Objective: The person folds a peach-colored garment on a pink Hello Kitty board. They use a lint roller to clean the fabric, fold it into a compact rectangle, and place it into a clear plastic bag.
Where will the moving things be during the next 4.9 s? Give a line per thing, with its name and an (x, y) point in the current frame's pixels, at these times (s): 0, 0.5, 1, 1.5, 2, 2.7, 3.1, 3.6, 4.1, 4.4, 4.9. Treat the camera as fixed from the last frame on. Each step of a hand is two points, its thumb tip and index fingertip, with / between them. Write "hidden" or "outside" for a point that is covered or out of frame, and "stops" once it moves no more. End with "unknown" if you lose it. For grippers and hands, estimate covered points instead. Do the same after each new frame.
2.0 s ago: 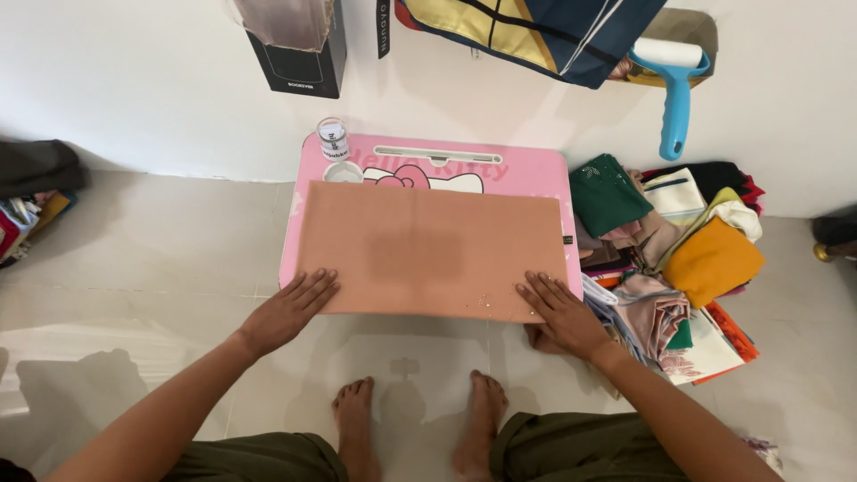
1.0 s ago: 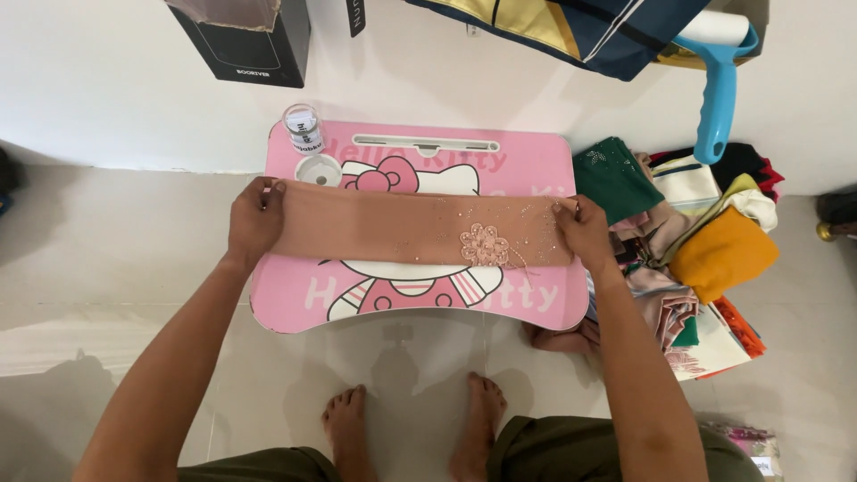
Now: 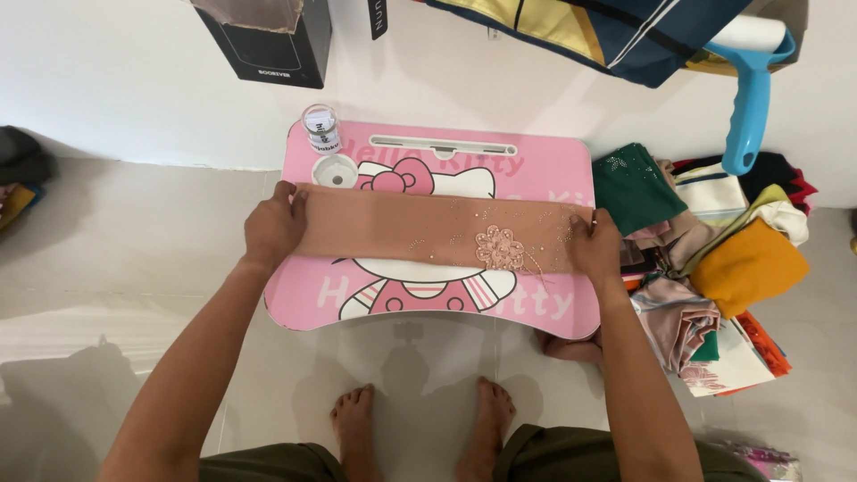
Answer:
peach beaded garment: (439, 230) (440, 248) (441, 242) (439, 230) (394, 375) (502, 405) (502, 373) (544, 283) (505, 259) (495, 280) (516, 298)
left hand: (299, 197)/(291, 198) (296, 215)/(287, 218) (303, 205)/(296, 207) (271, 185)/(271, 183) (205, 163)/(217, 181) (563, 272)/(584, 233) (517, 275)/(519, 204) (454, 318)/(448, 266) (397, 253)/(387, 248) (365, 242)/(360, 220) (340, 244)/(338, 231)
right hand: (578, 218)/(585, 225) (580, 225)/(590, 234) (576, 222)/(586, 228) (614, 227)/(613, 221) outside (573, 353)/(563, 346) (576, 285)/(570, 284) (645, 235)/(642, 228) (644, 215)/(649, 209) (640, 212)/(648, 213) (693, 259)/(713, 246)

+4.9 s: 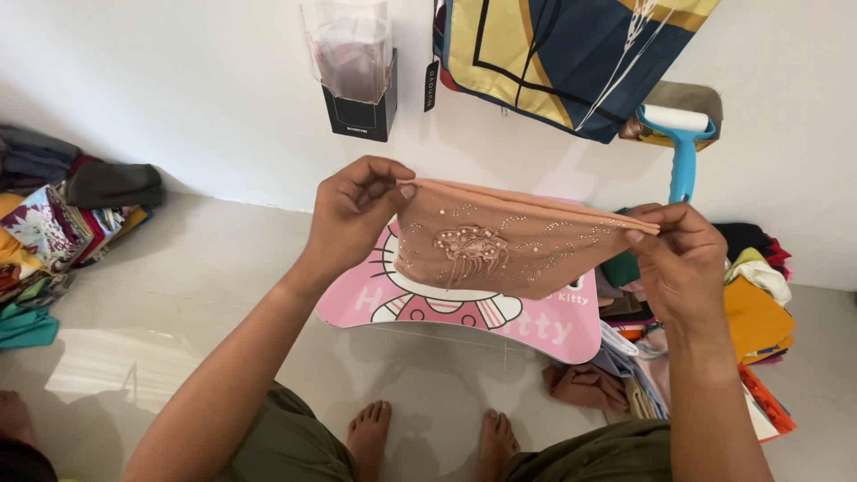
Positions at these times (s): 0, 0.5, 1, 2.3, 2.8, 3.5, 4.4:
peach beaded garment: (509, 241) (484, 230) (475, 248) (480, 259) (473, 277) (476, 275) (462, 268)
blue lint roller: (683, 145) (683, 145) (683, 145) (683, 145) (683, 145) (715, 120) (517, 230)
left hand: (408, 188)/(408, 182) (408, 150)/(412, 137) (412, 288)/(415, 285) (476, 303)/(468, 256) (506, 347)/(510, 305) (501, 338)/(526, 329) (505, 361)/(520, 344)
right hand: (628, 230)/(639, 221) (586, 185)/(596, 177) (532, 308)/(530, 302) (514, 281)/(542, 261) (704, 183)/(679, 205) (703, 142)/(720, 123) (515, 241)/(520, 234)

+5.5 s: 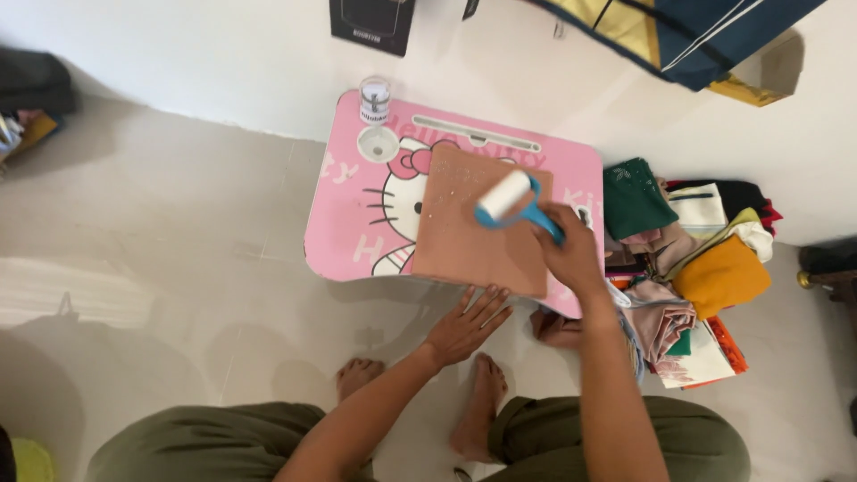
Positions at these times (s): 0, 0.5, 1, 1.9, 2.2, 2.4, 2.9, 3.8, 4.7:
blue lint roller: (522, 208) (444, 247) (536, 211) (530, 221) (537, 165) (527, 214) (561, 289) (557, 276) (580, 200)
left hand: (486, 327)/(512, 309) (489, 334)/(510, 312) (475, 298)/(496, 274) (473, 316)/(495, 277) (491, 322)/(498, 271) (485, 289)/(480, 251) (440, 279)/(442, 244) (433, 297)/(449, 252) (434, 284)/(463, 259)
right hand: (530, 226)/(538, 206) (461, 259)/(450, 238) (548, 221)/(545, 202) (531, 235)/(536, 224) (540, 175)/(546, 168) (542, 230)/(545, 214) (567, 302)/(566, 284) (562, 293)/(565, 277) (594, 198)/(595, 196)

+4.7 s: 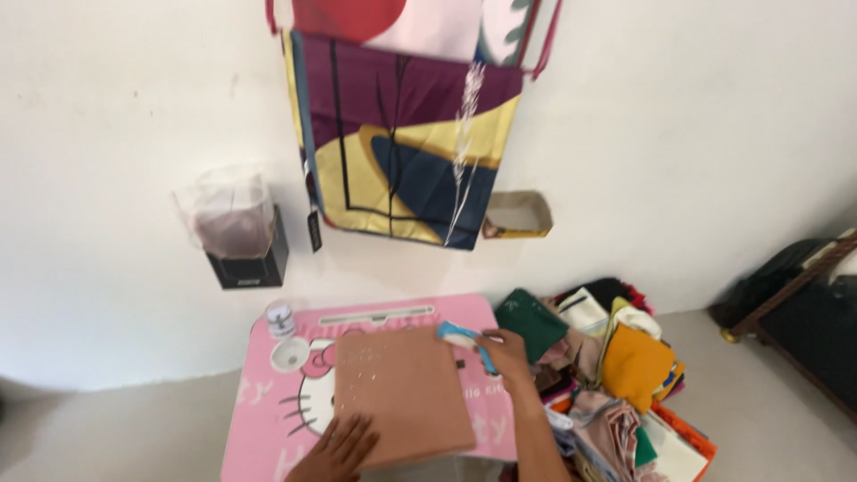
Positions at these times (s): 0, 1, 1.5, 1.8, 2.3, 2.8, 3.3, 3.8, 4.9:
blue lint roller: (469, 341) (527, 244) stops
left hand: (365, 470)/(378, 432) (350, 460)/(378, 431) outside/(377, 454) (359, 447)/(361, 427) (341, 380)/(340, 377) (338, 381)/(335, 380) (337, 387)/(334, 385) (341, 387)/(335, 380) (347, 390)/(340, 382)
right hand: (477, 336)/(480, 333) (556, 263)/(570, 256) (453, 465)/(428, 434) (465, 423)/(454, 415) (453, 359)/(454, 366) (450, 366)/(456, 357) (447, 376)/(452, 357) (445, 371)/(447, 358) (438, 373)/(454, 372)

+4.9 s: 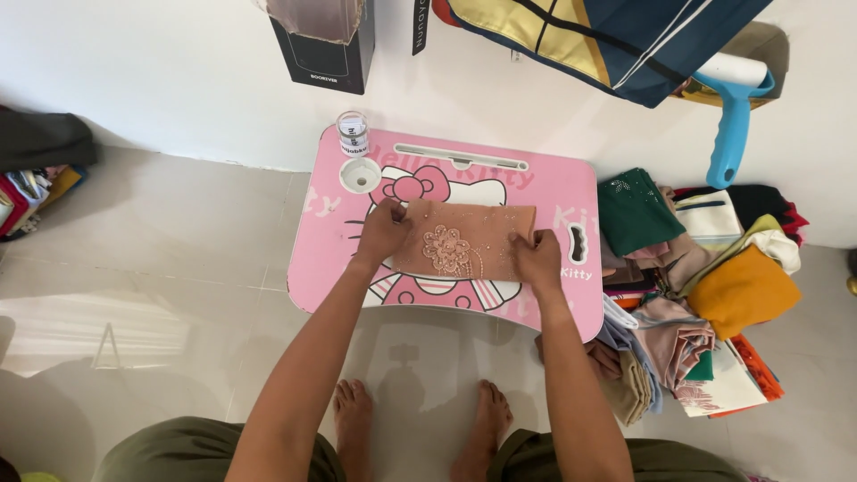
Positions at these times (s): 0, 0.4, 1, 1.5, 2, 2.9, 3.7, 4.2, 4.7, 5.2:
peach beaded garment: (462, 241) (486, 172) (459, 253) (452, 273) (452, 237) (443, 232) (438, 235) (454, 239) (450, 245) (455, 246)
blue lint roller: (734, 104) (734, 104) (734, 104) (734, 104) (734, 104) (734, 104) (734, 104) (734, 104) (734, 104) (787, 66)
left hand: (409, 224)/(402, 213) (420, 168)/(422, 142) (431, 328)/(470, 276) (427, 311)/(447, 305) (430, 229)/(424, 253) (423, 226)/(404, 198) (428, 235)/(412, 201) (459, 268)/(451, 231) (458, 271)/(464, 240) (462, 285)/(463, 239)
right hand: (512, 235)/(528, 238) (542, 205)/(565, 170) (472, 347)/(460, 285) (480, 329)/(474, 315) (478, 230)/(480, 238) (458, 238)/(461, 202) (449, 240)/(468, 213) (549, 243)/(571, 230) (762, 118)/(743, 135) (742, 122)/(765, 115)

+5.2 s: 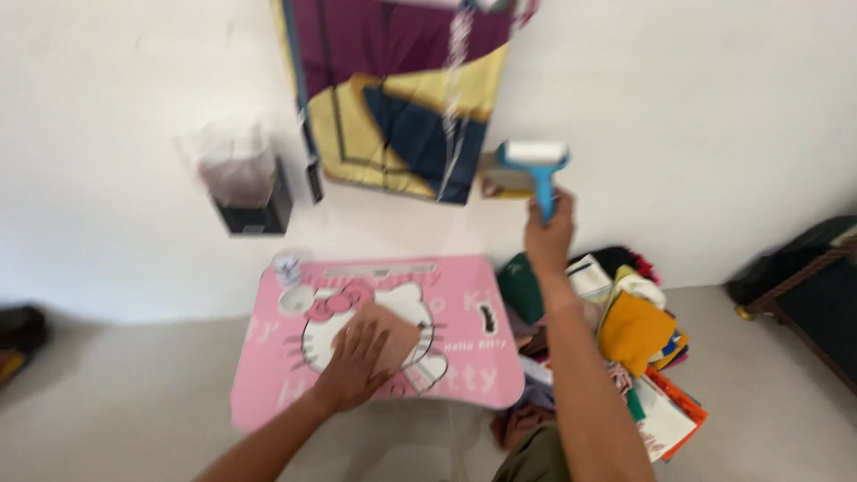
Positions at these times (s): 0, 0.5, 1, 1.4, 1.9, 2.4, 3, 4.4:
peach beaded garment: (379, 340) (371, 336) (371, 344) (371, 342) (369, 340) (370, 341) (400, 350) (408, 348)
blue lint roller: (540, 171) (409, 324) (374, 323) (375, 308) (403, 336) (366, 301) (439, 326) (431, 336)
left hand: (390, 374)/(386, 333) (406, 421)/(403, 372) (402, 433)/(402, 378) (401, 433)/(408, 385) (394, 447)/(401, 393) (397, 434)/(399, 385) (388, 384)/(380, 350) (394, 389)/(400, 359)
right hand: (534, 206)/(545, 199) (423, 342)/(419, 321) (385, 336)/(382, 321) (391, 323)/(387, 307) (420, 348)/(414, 333) (383, 312)/(379, 299) (448, 347)/(454, 329) (434, 360)/(444, 341)

